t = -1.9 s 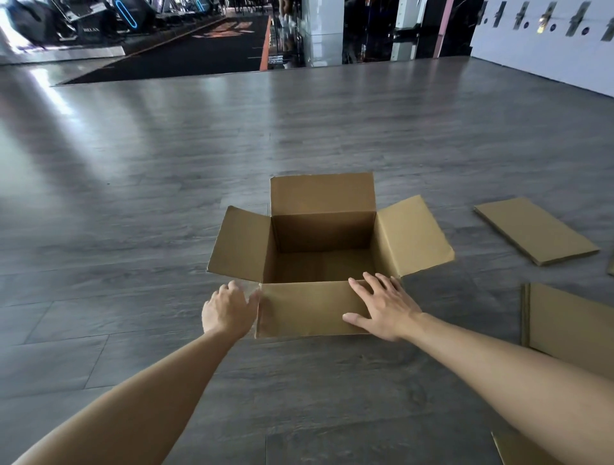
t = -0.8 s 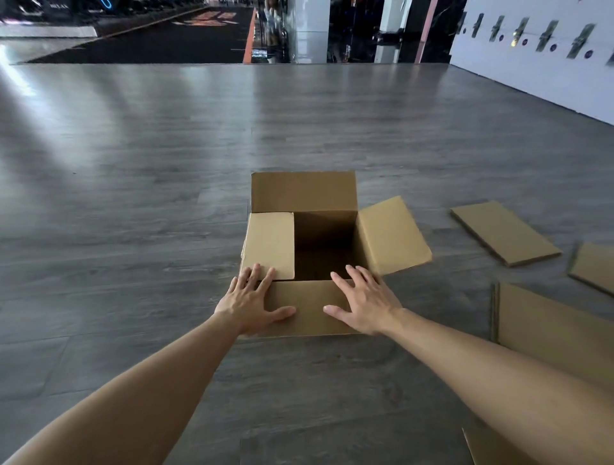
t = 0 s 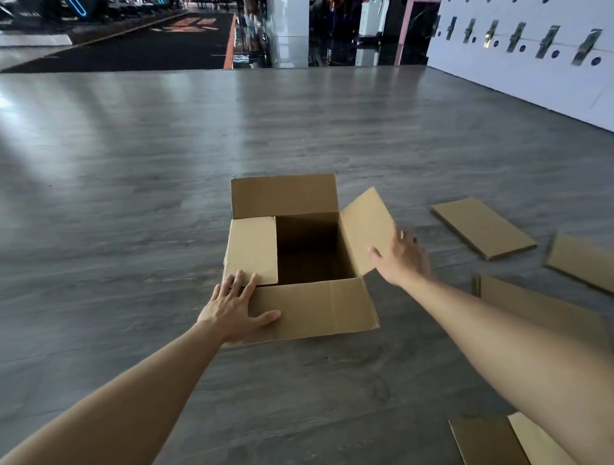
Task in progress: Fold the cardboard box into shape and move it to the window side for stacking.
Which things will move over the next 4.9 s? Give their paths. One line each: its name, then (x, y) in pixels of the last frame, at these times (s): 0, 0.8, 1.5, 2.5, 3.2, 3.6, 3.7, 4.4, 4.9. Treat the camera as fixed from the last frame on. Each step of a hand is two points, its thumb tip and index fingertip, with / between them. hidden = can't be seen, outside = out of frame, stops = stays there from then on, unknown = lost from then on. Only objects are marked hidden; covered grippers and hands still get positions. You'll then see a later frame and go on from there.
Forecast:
cardboard box marked 2/20: (293, 264) (291, 265) (287, 249) (286, 255) (284, 307) (284, 310) (283, 310) (285, 319) (288, 320)
left hand: (278, 311)/(255, 272) (282, 303)/(258, 275) (275, 235)/(245, 219) (269, 260)/(248, 239) (261, 295)/(233, 275) (248, 254)/(215, 240) (248, 249)/(214, 235) (241, 264)/(228, 259) (273, 310)/(253, 276)
right hand: (368, 244)/(393, 225) (320, 342)/(308, 273) (293, 237)/(322, 210) (301, 248)/(325, 227) (303, 301)/(329, 267) (304, 303)/(331, 270) (304, 304)/(331, 271) (311, 301)/(332, 255) (311, 299)/(323, 269)

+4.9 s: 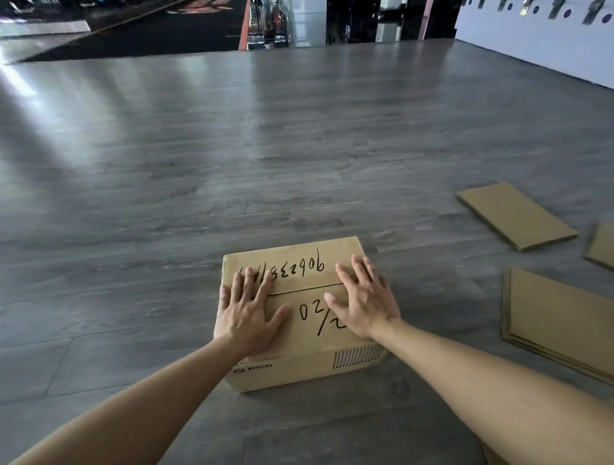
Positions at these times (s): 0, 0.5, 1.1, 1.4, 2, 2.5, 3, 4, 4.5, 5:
cardboard box marked 2/20: (303, 313) (305, 314) (307, 312) (305, 314) (311, 177) hidden hidden hidden hidden hidden
left hand: (287, 302)/(266, 266) (263, 285)/(259, 265) (253, 288)/(239, 311) (252, 289)/(238, 311) (234, 155)/(230, 181) unknown
right hand: (327, 291)/(340, 259) (339, 277)/(340, 262) (343, 273)/(367, 287) (345, 275)/(364, 288) (373, 140)/(384, 159) unknown

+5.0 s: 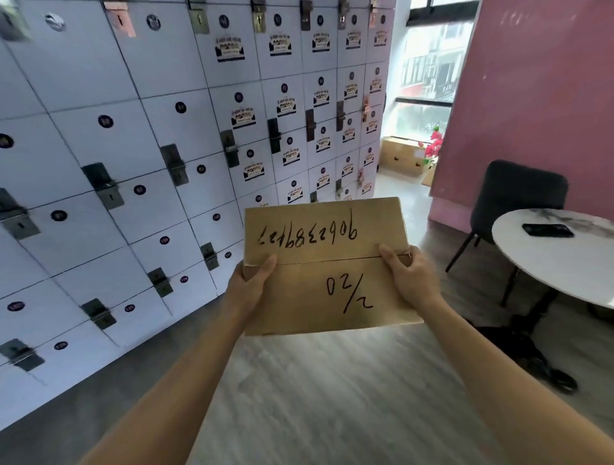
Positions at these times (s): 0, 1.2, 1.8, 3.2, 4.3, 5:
cardboard box marked 2/20: (328, 266) (356, 126) (397, 103) (417, 84) (416, 89) (408, 104)
left hand: (273, 254)/(259, 256) (337, 122)/(330, 130) (382, 105)/(377, 113) (405, 88)/(400, 94) (408, 98)/(403, 103) (401, 116)/(397, 120)
right hand: (381, 241)/(390, 251) (378, 127)/(386, 135) (416, 106)/(423, 113) (428, 88)/(432, 93) (423, 102)/(425, 107) (414, 119)/(417, 124)

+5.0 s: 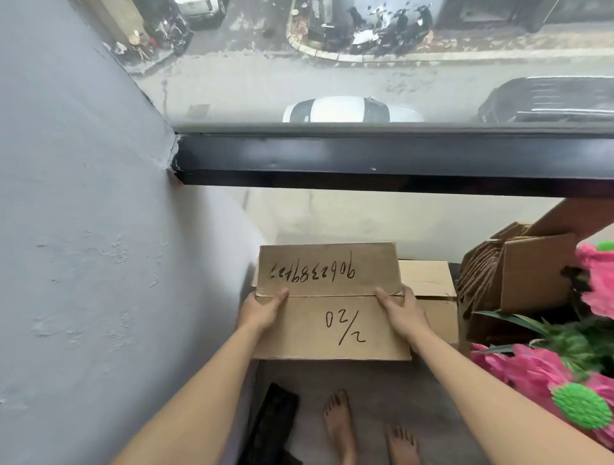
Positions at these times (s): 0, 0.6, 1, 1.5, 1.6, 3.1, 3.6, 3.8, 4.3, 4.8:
cardboard box marked 2/20: (330, 301) (307, 289) (300, 288) (281, 282) (281, 283) outside hidden hidden hidden hidden
left hand: (288, 287)/(274, 293) (278, 288)/(252, 289) (324, 313)/(301, 280) (299, 305)/(279, 271) (297, 305)/(278, 271) outside unknown
right hand: (375, 286)/(392, 285) (352, 286)/(367, 287) (357, 292)/(369, 292) (335, 289)/(348, 285) (333, 289)/(346, 284) outside unknown

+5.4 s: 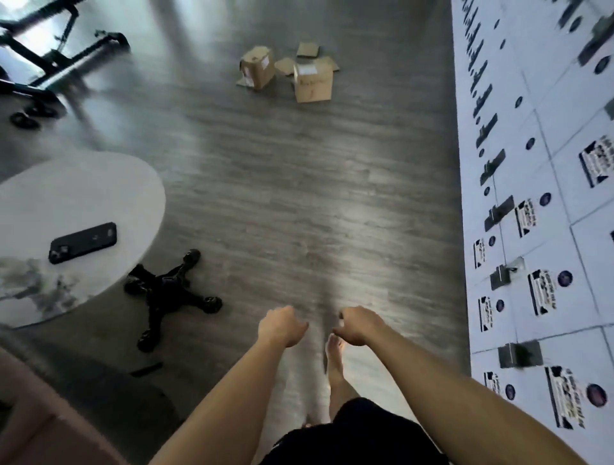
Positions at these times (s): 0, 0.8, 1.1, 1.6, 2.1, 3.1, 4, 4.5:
left hand: (305, 322)/(292, 320) (270, 143)/(262, 147) (273, 98)/(265, 103) (295, 46)/(287, 51) (279, 29)/(275, 35) (302, 1)/(298, 8) (307, 1)/(303, 7) (305, 43)/(298, 46)
right hand: (335, 328)/(343, 322) (298, 143)/(306, 144) (295, 98)/(304, 102) (309, 53)/(315, 58) (300, 23)/(306, 28) (316, 2)/(320, 8) outside/(326, 4) (323, 45)/(328, 48)

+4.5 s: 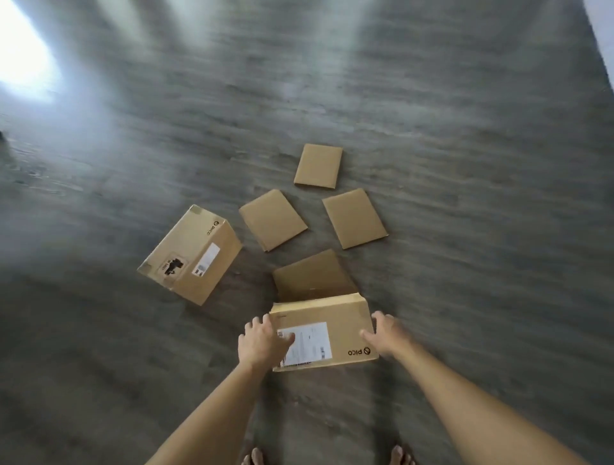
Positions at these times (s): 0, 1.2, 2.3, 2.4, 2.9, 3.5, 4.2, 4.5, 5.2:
cardboard box marked 8/20 with white shipping label: (322, 332) (325, 316) (316, 284) (315, 282) (316, 290) (317, 300) (318, 294) (318, 292) (318, 288)
left hand: (295, 331)/(272, 320) (297, 298)/(269, 294) (295, 311)/(272, 301) (293, 316)/(273, 305) (297, 314)/(272, 298) (275, 293)/(278, 305) (315, 318)/(293, 292) (315, 310)/(285, 290) (254, 297)/(248, 290)
right hand: (357, 329)/(372, 317) (340, 290)/(367, 276) (337, 308)/(361, 290) (338, 312)/(357, 296) (339, 312)/(358, 293) (361, 292)/(354, 305) (326, 314)/(341, 301) (321, 310)/(344, 291) (366, 282)/(377, 278)

